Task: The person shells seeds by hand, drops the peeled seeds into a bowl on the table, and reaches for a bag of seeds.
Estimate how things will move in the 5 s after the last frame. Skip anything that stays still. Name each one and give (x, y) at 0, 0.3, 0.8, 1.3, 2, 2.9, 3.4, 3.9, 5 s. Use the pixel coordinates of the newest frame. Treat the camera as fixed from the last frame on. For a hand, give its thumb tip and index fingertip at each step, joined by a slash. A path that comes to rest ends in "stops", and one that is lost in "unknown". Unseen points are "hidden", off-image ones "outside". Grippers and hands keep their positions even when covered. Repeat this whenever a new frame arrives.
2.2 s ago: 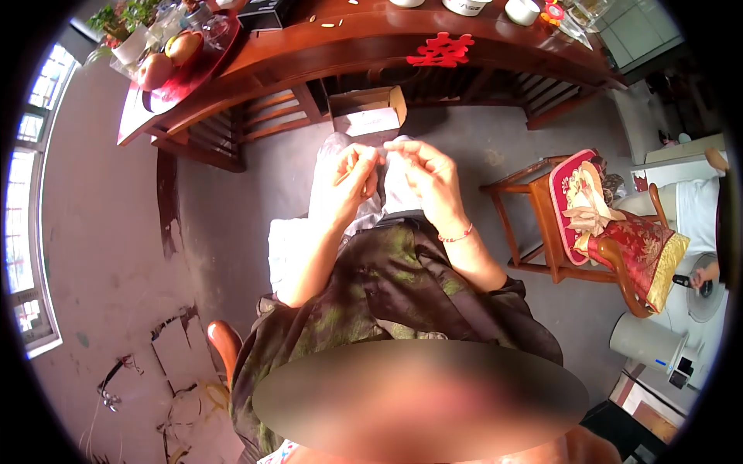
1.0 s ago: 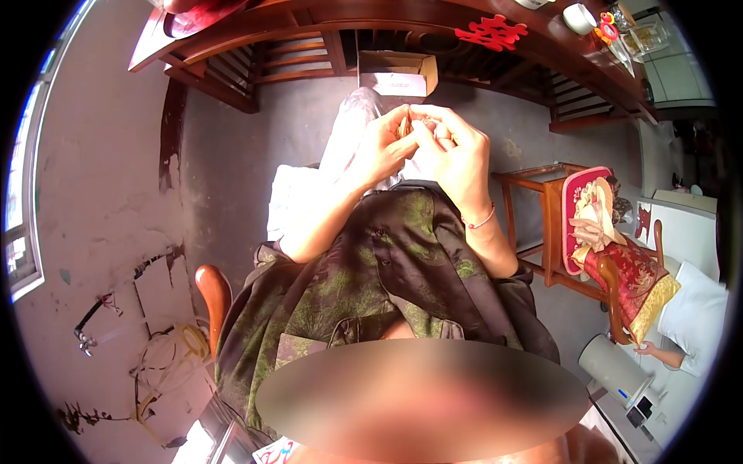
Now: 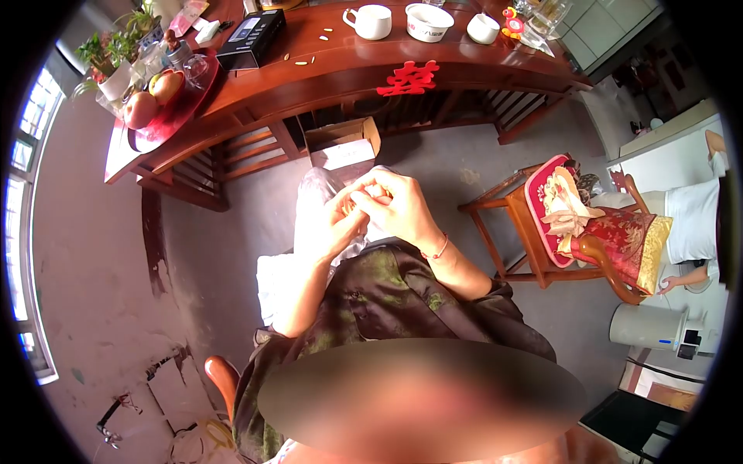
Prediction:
left hand: (366, 202)/(373, 186) (368, 210)/(367, 188) (354, 193)/(357, 204) (332, 181)/(334, 199) (320, 181)/(325, 201) (314, 179)/(320, 202) (316, 181)/(321, 202) (321, 184)/(323, 204) (333, 181)/(336, 203)
right hand: (358, 196)/(360, 191) (355, 205)/(357, 202) (374, 185)/(369, 183) (407, 172)/(400, 157) (449, 106)/(438, 96) (452, 36)/(452, 25) (463, 12)/(459, 5) outside (306, 60)/(308, 54)

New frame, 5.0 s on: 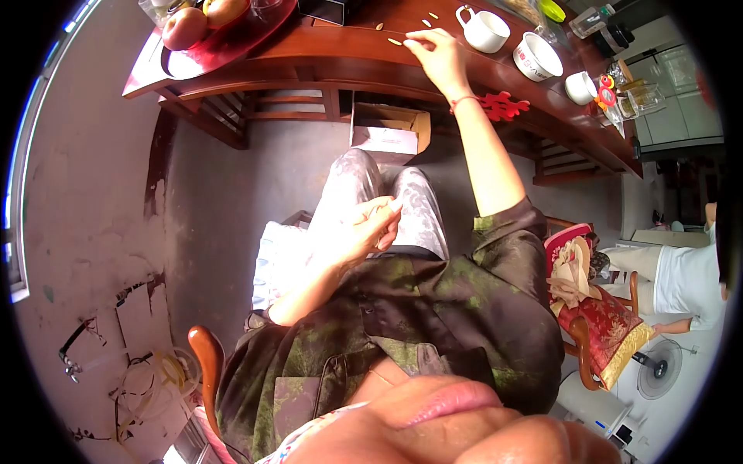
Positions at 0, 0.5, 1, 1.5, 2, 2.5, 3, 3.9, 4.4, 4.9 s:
pale oblong seed: (395, 42) (397, 26) hidden hidden hidden hidden hidden hidden hidden hidden
left hand: (397, 203)/(391, 225) (383, 197)/(380, 219) (384, 195)/(380, 219) (374, 188)/(370, 215) (420, 216)/(431, 222) (424, 237)/(428, 229) (415, 231)/(416, 227) (416, 240)/(416, 238) (419, 243)/(423, 241) (409, 239)/(413, 238)
right hand: (407, 44)/(411, 37) (397, 21)/(401, 23) (383, 23)/(388, 25) (422, 78)/(413, 78) (463, 231)/(457, 227) (445, 238)/(446, 234) (427, 241)/(420, 243) (429, 244)/(432, 255) (435, 256)/(435, 261) (427, 259)/(424, 261)

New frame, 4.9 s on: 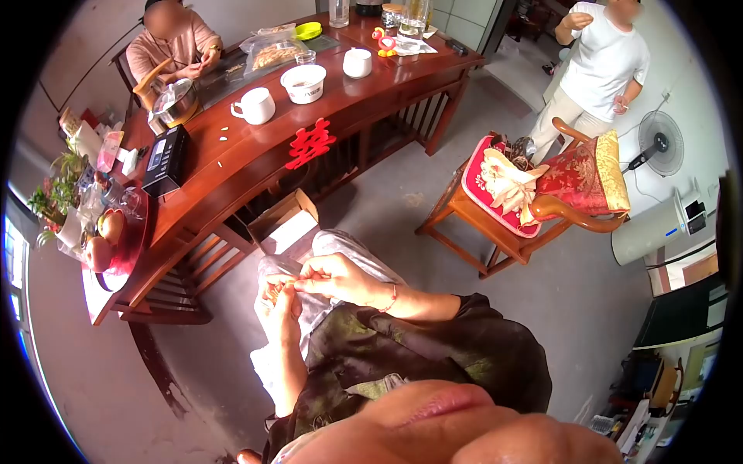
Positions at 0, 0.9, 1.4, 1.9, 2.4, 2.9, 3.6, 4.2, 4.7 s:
handful of seeds: (274, 293) (271, 293) (272, 292) (273, 297) (277, 294) (276, 295) (266, 296) (266, 297) (256, 295)
left hand: (287, 284)/(290, 281) (286, 278)/(286, 277) (288, 277)/(289, 273) (292, 277)/(294, 274) (291, 280)/(291, 276) (290, 281)/(288, 276) (279, 277)/(282, 276) (278, 279)/(287, 277) (261, 279)/(273, 289)
right hand: (298, 286)/(304, 289) (300, 276)/(300, 275) (303, 274)/(302, 284) (300, 280)/(298, 284) (299, 282)/(295, 284) (300, 278)/(292, 280) (301, 273)/(294, 281) (294, 282)/(292, 285) (314, 241)/(301, 237)

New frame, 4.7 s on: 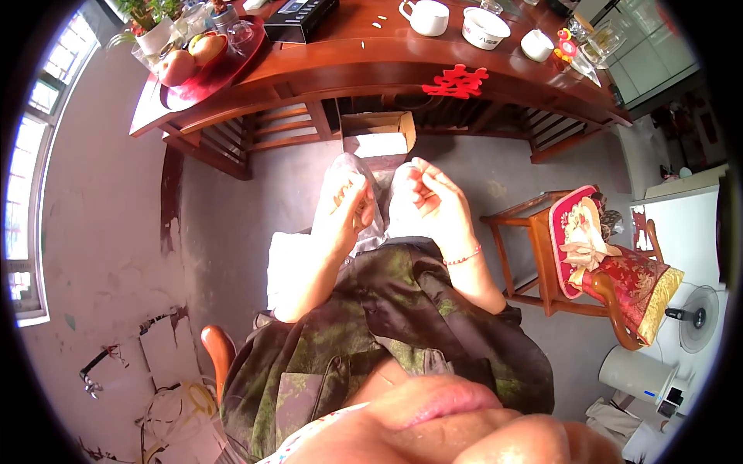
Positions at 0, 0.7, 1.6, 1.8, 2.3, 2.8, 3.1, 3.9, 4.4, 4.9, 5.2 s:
handful of seeds: (344, 191) (342, 191) (346, 177) (348, 184) (354, 184) (358, 187) (361, 194) (361, 197) (365, 201) stops
left hand: (360, 179)/(366, 195) (359, 177)/(361, 196) (364, 164)/(368, 180) (368, 170)/(372, 187) (368, 167)/(371, 183) (376, 179)/(383, 182) (381, 187)/(387, 188) (384, 192)/(385, 191) (384, 196)/(384, 193) (388, 194)/(387, 196) (392, 197)/(390, 199)
right hand: (428, 175)/(418, 163) (476, 96)/(472, 90) (412, 121)/(400, 101) (399, 159)/(388, 143) (412, 165)/(405, 154) (405, 187)/(401, 181) (403, 191)/(401, 189) (399, 193)/(399, 192) (400, 195)/(400, 196) (403, 196)/(404, 198) (407, 198)/(408, 201)

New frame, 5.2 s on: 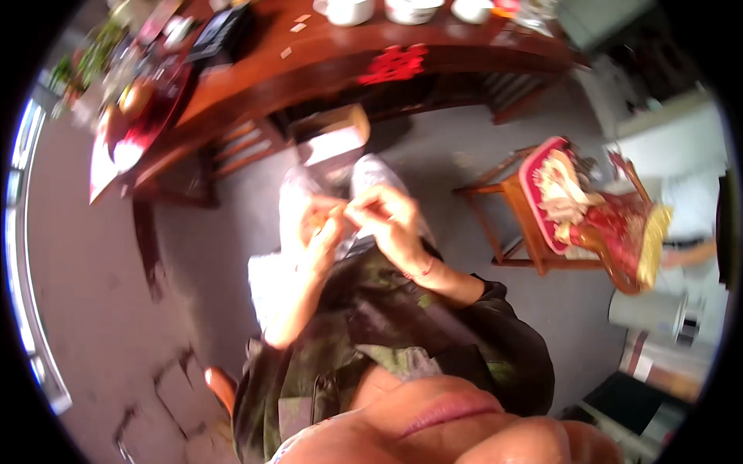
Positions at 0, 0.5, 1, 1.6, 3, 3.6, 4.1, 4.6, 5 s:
handful of seeds: (317, 223) (319, 219) (315, 216) (318, 211) (310, 214) (296, 215) (283, 220) (304, 206) (298, 167)
left hand: (339, 210)/(338, 212) (341, 209)/(341, 202) (337, 211)/(336, 208) (338, 201)/(336, 198) (330, 200)/(333, 193) (313, 202)/(326, 203) (299, 205)/(311, 205) (323, 193)/(333, 197) (315, 157)/(324, 163)
right hand: (355, 207)/(357, 209) (361, 211)/(361, 211) (352, 211)/(351, 210) (351, 203)/(349, 195) (349, 204)/(344, 199) (361, 193)/(350, 188) (386, 148)/(377, 148) (362, 145)/(363, 138) (347, 143)/(346, 133)

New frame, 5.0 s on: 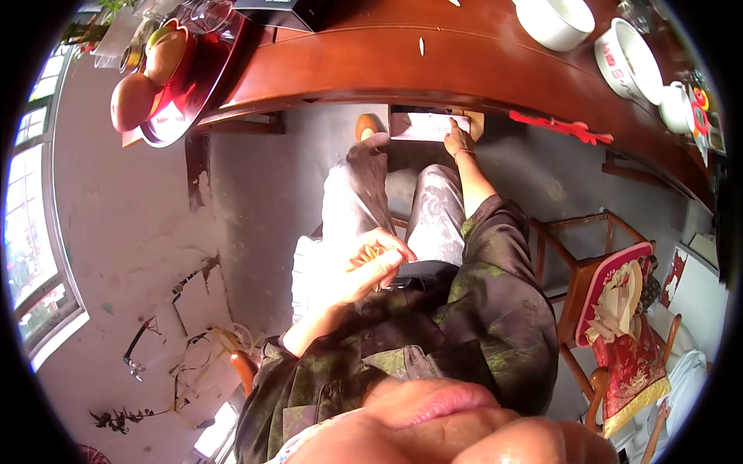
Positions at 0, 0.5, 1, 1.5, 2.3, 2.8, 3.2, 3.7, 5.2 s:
open cardboard box: (434, 123) (433, 136) (451, 142) (475, 145) (536, 192) stops
handful of seeds: (369, 254) (375, 223) (385, 251) (388, 268) (405, 281) (372, 318) (359, 341) (360, 343) (384, 319)
left hand: (395, 254)/(404, 257) (398, 223)/(409, 225) (410, 251)/(418, 251) (414, 268)/(422, 267) (428, 282)/(435, 283) (395, 313)/(406, 318) (379, 338)/(390, 344) (376, 337)/(386, 344) (406, 321)/(406, 328)
right hand: (447, 134)/(451, 119) (447, 132)/(448, 123) (465, 170)/(464, 164) (482, 180)/(484, 175) (517, 207)/(516, 203) (456, 286)/(450, 268) (422, 311)/(415, 294) (439, 327)/(438, 312) (441, 323)/(441, 308)

